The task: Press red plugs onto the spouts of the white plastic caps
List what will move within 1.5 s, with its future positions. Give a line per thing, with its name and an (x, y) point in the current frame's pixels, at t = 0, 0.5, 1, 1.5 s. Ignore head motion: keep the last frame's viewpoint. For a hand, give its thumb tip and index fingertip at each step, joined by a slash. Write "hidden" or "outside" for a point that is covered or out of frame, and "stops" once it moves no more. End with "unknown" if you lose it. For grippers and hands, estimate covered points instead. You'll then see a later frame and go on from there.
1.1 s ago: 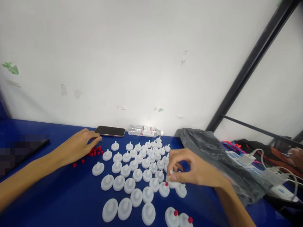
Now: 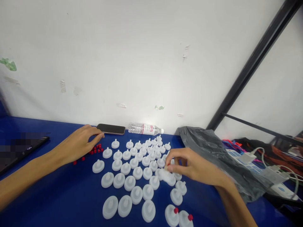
white plastic spout cap: (168, 178) (156, 177) (151, 181) (157, 155)
small red plug: (163, 179) (147, 176) hidden hidden
left hand: (104, 135)/(104, 138) (132, 170)/(136, 160) (133, 183)/(138, 189) (120, 147)/(111, 162)
right hand: (165, 170)/(167, 171) (143, 187)/(150, 168) (139, 203)/(148, 176) (156, 161)/(157, 156)

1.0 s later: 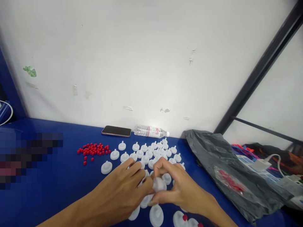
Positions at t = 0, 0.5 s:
white plastic spout cap: (159, 185) (165, 159)
left hand: (141, 186)/(146, 192) (129, 149)/(120, 164)
right hand: (148, 206)/(156, 180) (164, 164)/(165, 159)

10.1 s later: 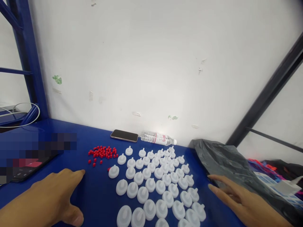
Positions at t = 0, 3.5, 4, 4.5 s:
left hand: (68, 210)/(82, 177) (66, 218)/(85, 170) (65, 216)/(86, 172) (102, 174)/(109, 164)
right hand: (212, 183)/(207, 176) (202, 186)/(193, 176) (203, 186)/(198, 177) unknown

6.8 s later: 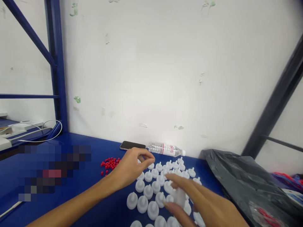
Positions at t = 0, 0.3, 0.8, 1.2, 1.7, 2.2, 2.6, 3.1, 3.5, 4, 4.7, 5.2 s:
white plastic spout cap: hidden (161, 172) (165, 180) (171, 179) (167, 191) (175, 174) (199, 162) (201, 172) stops
small red plug: hidden (156, 169) (157, 173) (159, 179) (164, 180) (170, 183) hidden hidden hidden (203, 168) stops
white plastic spout cap: hidden hidden hidden hidden hidden hidden hidden hidden (192, 165) (169, 174) (165, 180) (159, 191)
small red plug: hidden hidden hidden hidden hidden hidden hidden hidden hidden (151, 170) (158, 187) hidden
left hand: (154, 160)/(155, 163) (158, 169)/(158, 170) (160, 175)/(157, 175) (161, 182)/(157, 179) (168, 207)/(170, 206) (161, 180)/(163, 175) (130, 153)/(131, 155) (127, 163)/(126, 165) (129, 160)/(127, 163) (151, 170)/(152, 170) (162, 188)/(160, 167) (163, 203)/(167, 190)

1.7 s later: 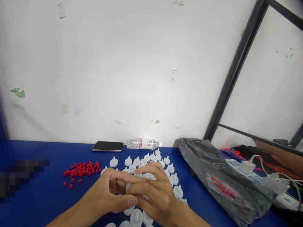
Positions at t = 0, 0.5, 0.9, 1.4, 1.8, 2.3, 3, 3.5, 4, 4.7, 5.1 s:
white plastic spout cap: (133, 187) (139, 168) (171, 151) (173, 160) stops
small red plug: (138, 175) (144, 176) hidden hidden hidden (175, 156) stops
white plastic spout cap: hidden hidden hidden hidden (166, 155) (143, 167) (138, 175) (130, 188) (156, 151) (165, 159) (164, 160)
small red plug: hidden hidden hidden hidden hidden (127, 167) (134, 183) hidden hidden hidden hidden
left hand: (140, 200)/(144, 198) (134, 175)/(139, 170) (103, 154)/(105, 156) (101, 166)/(99, 168) (102, 162)/(101, 166) (125, 168)/(128, 167) (136, 184)/(136, 163) (137, 198)/(142, 184) (120, 156)/(114, 139) (105, 154)/(107, 156) (109, 159)/(117, 158)
right hand: (132, 189)/(129, 192) (143, 170)/(141, 171) (172, 148)/(172, 149) (170, 154)/(171, 149) (166, 152)/(166, 152) (140, 169)/(140, 166) (135, 180)/(134, 181) (134, 187)/(130, 192) (154, 150)/(155, 151) (163, 152)/(164, 152) (165, 145)/(163, 146)

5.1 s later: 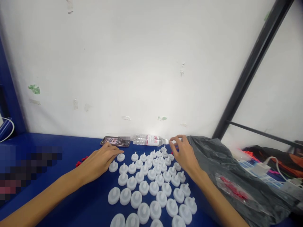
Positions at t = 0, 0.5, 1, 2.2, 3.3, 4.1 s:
white plastic spout cap: (121, 157) (124, 150) (150, 162) (149, 163) (142, 183) (162, 151)
left hand: (116, 153)/(124, 153) (122, 147)/(121, 149) (120, 152)/(123, 152) (116, 155)/(114, 159) (139, 186)/(146, 162) (125, 150)/(126, 150)
right hand: (172, 142)/(170, 143) (164, 145)/(161, 142) (146, 167)/(144, 156) (147, 167)/(145, 160) (137, 189)/(136, 177) (162, 147)/(161, 148)

